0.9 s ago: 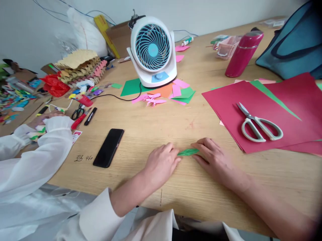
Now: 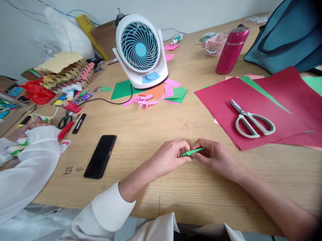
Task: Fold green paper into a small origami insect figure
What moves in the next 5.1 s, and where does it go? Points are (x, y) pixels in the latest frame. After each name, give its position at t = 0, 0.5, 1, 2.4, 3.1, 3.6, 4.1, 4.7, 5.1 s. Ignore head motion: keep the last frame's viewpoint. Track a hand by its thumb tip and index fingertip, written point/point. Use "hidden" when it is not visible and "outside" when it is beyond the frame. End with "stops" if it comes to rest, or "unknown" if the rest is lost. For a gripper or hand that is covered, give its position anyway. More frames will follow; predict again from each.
green origami paper: (192, 152) (196, 148) (194, 148) (189, 146) (194, 147) (189, 144) (191, 143) (185, 151) (187, 155)
left hand: (191, 159)/(188, 158) (192, 151)/(187, 154) (191, 152)/(187, 154) (188, 149)/(184, 152) (191, 151)/(187, 152) (184, 148)/(181, 148) (186, 148)/(185, 148) (183, 155)/(184, 153) (182, 158)/(185, 157)
right hand: (192, 154)/(193, 155) (193, 152)/(193, 152) (190, 150)/(194, 154) (188, 151)/(192, 154) (190, 150)/(194, 152) (191, 145)/(196, 147) (194, 143)/(199, 146) (194, 151)/(194, 156) (195, 155)/(196, 159)

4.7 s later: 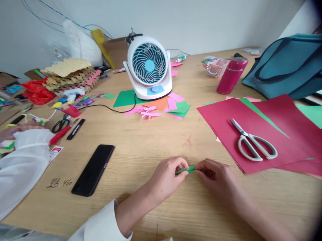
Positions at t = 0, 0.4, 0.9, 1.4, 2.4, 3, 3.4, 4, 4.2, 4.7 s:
green origami paper: (188, 169) (190, 174) (190, 175) (190, 173) (190, 175) (191, 176) (191, 180) (195, 178) stops
stack of red and colored paper sheets: (246, 134) (246, 134) (246, 134) (246, 134) (246, 134) (246, 134) (246, 134) (250, 131) stops
left hand: (185, 174)/(187, 172) (184, 177)/(188, 177) (182, 181)/(192, 181) (188, 184)/(191, 181) (184, 190)/(191, 180) (188, 185)/(190, 185) (188, 180)/(193, 182) (186, 182)/(193, 182) (186, 181)/(193, 181) (185, 179)/(191, 179)
right hand: (197, 171)/(197, 176) (198, 175)/(199, 180) (197, 174)/(197, 178) (196, 174)/(198, 177) (196, 174)/(198, 178) (197, 176)/(196, 180) (198, 180)/(197, 184) (204, 141)/(204, 126) (215, 149)/(211, 131) (217, 148)/(212, 131)

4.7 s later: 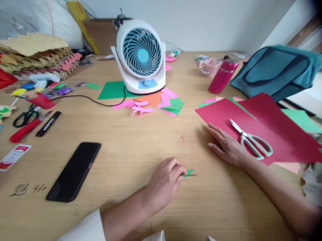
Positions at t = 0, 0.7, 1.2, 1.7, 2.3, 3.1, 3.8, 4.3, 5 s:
green origami paper: (189, 173) (182, 170) stops
left hand: (180, 176)/(186, 177) (178, 170)/(182, 171) (176, 183)/(182, 174) (176, 185)/(183, 174) (176, 181)/(182, 174) (175, 181)/(181, 175) (176, 185)/(181, 177) (176, 181)/(182, 177) (175, 182)/(180, 177)
right hand: (210, 146)/(206, 129) (186, 169)/(187, 173) (187, 169)/(187, 173) (188, 169)/(187, 173) (186, 168)/(191, 173) (188, 170)/(188, 175) (190, 179)/(191, 186) (189, 174)/(185, 176) (189, 184)/(186, 181)

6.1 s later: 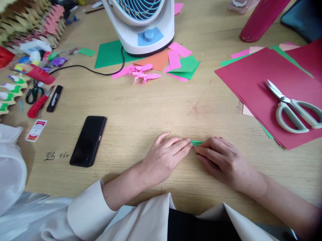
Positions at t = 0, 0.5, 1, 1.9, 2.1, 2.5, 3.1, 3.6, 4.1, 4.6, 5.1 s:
green origami paper: (195, 143) (194, 143) (193, 142) (195, 144) (195, 143) (195, 144) (195, 146) (196, 150) (196, 151) (196, 151) (195, 148)
left hand: (182, 154)/(192, 146) (182, 152)/(191, 148) (181, 152)/(191, 147) (190, 157)/(192, 146) (188, 157)/(193, 147) (184, 155)/(194, 150) (195, 158)/(194, 156) (189, 158)/(195, 155) (185, 160)/(193, 157) (183, 163)/(193, 158) (191, 164)/(197, 158)
right hand: (201, 157)/(193, 151) (201, 157)/(192, 150) (200, 154)/(196, 156) (207, 158)/(203, 160) (211, 159)/(206, 160) (216, 158)/(207, 153) (209, 162)/(198, 151) (211, 162)/(200, 153) (210, 162)/(199, 152) (210, 162)/(199, 153) (207, 163)/(197, 155)

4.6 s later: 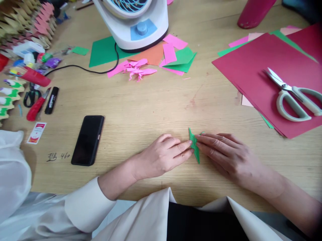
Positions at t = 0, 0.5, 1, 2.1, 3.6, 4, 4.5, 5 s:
left hand: (182, 157)/(192, 152) (190, 158)/(196, 152) (185, 144)/(193, 137) (189, 137)/(187, 137) (189, 147)/(189, 147) (187, 151)/(193, 145) (187, 153)/(192, 146) (187, 154)/(193, 145)

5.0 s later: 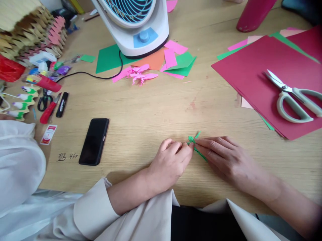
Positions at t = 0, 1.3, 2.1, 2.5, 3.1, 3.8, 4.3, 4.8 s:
green origami paper: (193, 141) (192, 142) (218, 140) (209, 130) (204, 132) (197, 129) (194, 126) (194, 125)
left hand: (187, 155)/(193, 146) (185, 146)/(186, 143) (203, 143)/(211, 141) (200, 129)/(200, 133) (201, 134)/(187, 137) (203, 130)/(193, 130) (204, 129)/(191, 129) (205, 127)/(188, 131)
right hand: (206, 157)/(194, 149) (207, 156)/(193, 147) (212, 144)/(215, 148) (202, 135)/(203, 137) (199, 138)/(203, 140) (198, 137)/(200, 141) (196, 138)/(201, 144) (190, 143)/(199, 145)

